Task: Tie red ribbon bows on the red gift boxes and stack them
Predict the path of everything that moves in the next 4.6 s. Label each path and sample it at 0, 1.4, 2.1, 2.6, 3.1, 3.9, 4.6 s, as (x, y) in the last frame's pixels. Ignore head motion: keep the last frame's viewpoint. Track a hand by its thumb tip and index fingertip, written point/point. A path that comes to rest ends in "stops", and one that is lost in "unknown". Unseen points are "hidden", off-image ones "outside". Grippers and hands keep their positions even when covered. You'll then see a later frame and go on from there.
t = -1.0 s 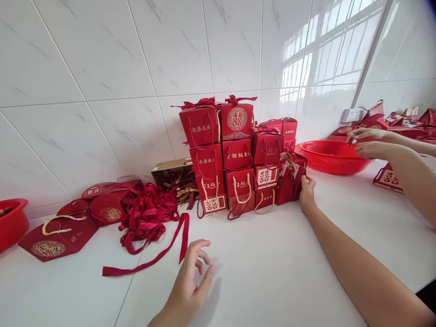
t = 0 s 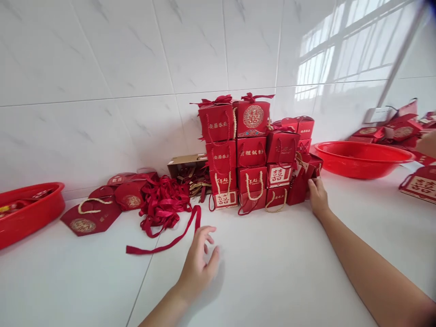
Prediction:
red gift box with gold rope handles: (91, 215) (91, 215) (85, 223) (154, 229) (178, 258) (178, 258) (192, 250)
red satin ribbon: (174, 242) (220, 221) (209, 237) (216, 233) (247, 249) (231, 262) (231, 265)
left hand: (213, 245)/(214, 232) (189, 236)/(190, 232) (104, 227)/(65, 232) (159, 250)/(135, 226) (171, 214)/(177, 184) (192, 218)/(187, 237) (191, 222)/(192, 224)
right hand: (309, 181)/(307, 183) (250, 205)/(242, 204) (234, 218)/(236, 220) (239, 202)/(239, 199) (265, 173)/(253, 211) (203, 237)/(197, 231) (212, 230)/(231, 226)

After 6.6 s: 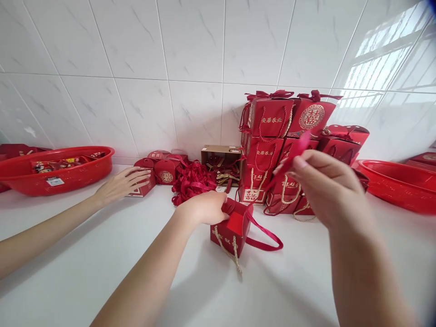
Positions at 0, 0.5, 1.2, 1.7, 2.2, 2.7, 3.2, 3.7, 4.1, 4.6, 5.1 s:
red gift box with gold rope handles: (230, 231) (232, 229) (239, 230) (240, 232) (242, 235) (242, 236) (242, 236) (243, 234) (245, 245) outside outside
red satin ribbon: (269, 236) (261, 235) (255, 233) (256, 235) (258, 239) (258, 239) (257, 231) (226, 207) (244, 224) (229, 257) (230, 247)
left hand: (227, 218)/(225, 215) (227, 209)/(225, 212) (224, 214)/(228, 202) (223, 214)/(229, 201) (233, 209)/(236, 208) (229, 206)/(230, 208) (229, 212)/(230, 214) (200, 201)/(197, 199) (237, 210)/(227, 217) (207, 249)/(194, 266) (182, 246)/(170, 257)

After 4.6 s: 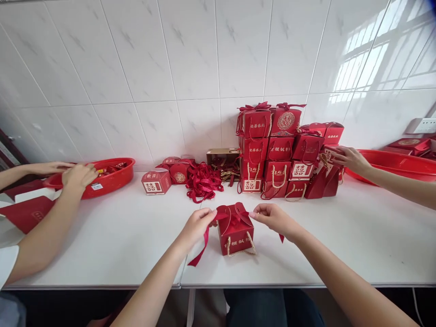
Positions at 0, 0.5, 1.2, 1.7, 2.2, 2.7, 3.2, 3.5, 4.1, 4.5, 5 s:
red satin ribbon: (233, 215) (233, 209) (233, 213) (231, 212) (234, 215) (235, 221) (236, 222) (239, 222) (239, 220) (240, 217) (241, 216)
left hand: (219, 209)/(211, 221) (204, 207)/(196, 216) (210, 213)/(195, 223) (208, 211)/(192, 221) (212, 220)/(204, 233) (212, 227)/(210, 239) (200, 233)/(189, 246) (194, 234)/(182, 248) (213, 235)/(211, 229) (182, 214)/(186, 207) (198, 182)/(198, 178)
right hand: (248, 209)/(256, 219) (260, 200)/(278, 203) (268, 213)/(267, 206) (264, 200)/(270, 205) (261, 217)/(265, 222) (270, 233)/(276, 238) (276, 229)/(287, 238) (281, 230)/(294, 238) (264, 226)/(259, 231) (279, 209)/(279, 214) (281, 177)/(281, 180)

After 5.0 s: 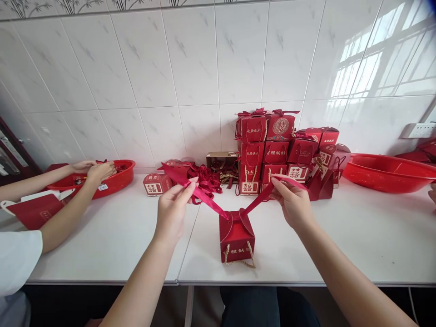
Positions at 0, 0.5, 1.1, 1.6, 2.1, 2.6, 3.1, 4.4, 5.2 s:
red gift box with gold rope handles: (236, 237) (236, 237) (236, 237) (236, 237) (236, 237) (236, 237) (236, 237) (236, 237) (237, 248)
red satin ribbon: (235, 214) (235, 213) (236, 213) (235, 180) (231, 189) (236, 225) (236, 223) (237, 226) (238, 227)
left hand: (196, 183)/(196, 179) (221, 158)/(224, 158) (226, 160)/(230, 167) (236, 180)/(234, 182) (230, 185)/(229, 178) (177, 232)/(183, 224) (223, 221)/(216, 214) (222, 221)/(216, 228) (234, 227)/(241, 230)
right hand: (273, 179)/(274, 182) (251, 156)/(250, 165) (250, 152)/(251, 160) (239, 175)/(235, 178) (243, 187)/(231, 187) (292, 219)/(292, 221) (253, 211)/(249, 209) (252, 221)/(258, 221) (238, 226)/(245, 234)

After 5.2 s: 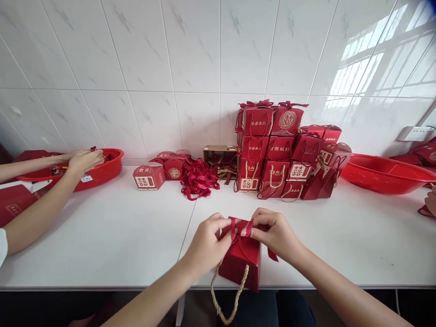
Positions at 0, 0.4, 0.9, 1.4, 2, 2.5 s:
red gift box with gold rope handles: (240, 254) (239, 252) (234, 251) (236, 243) (241, 238) (281, 238)
red satin ribbon: (240, 229) (239, 228) (235, 228) (232, 227) (240, 223) (279, 224)
left hand: (236, 229)/(243, 232) (228, 238)/(240, 235) (231, 228)/(236, 234) (217, 221)/(221, 227) (223, 219)/(218, 229) (257, 221)/(257, 226)
right hand: (240, 229)/(247, 237) (241, 236)/(243, 239) (244, 235)/(247, 234) (254, 226)/(254, 226) (261, 226)/(262, 227) (305, 226)/(299, 216)

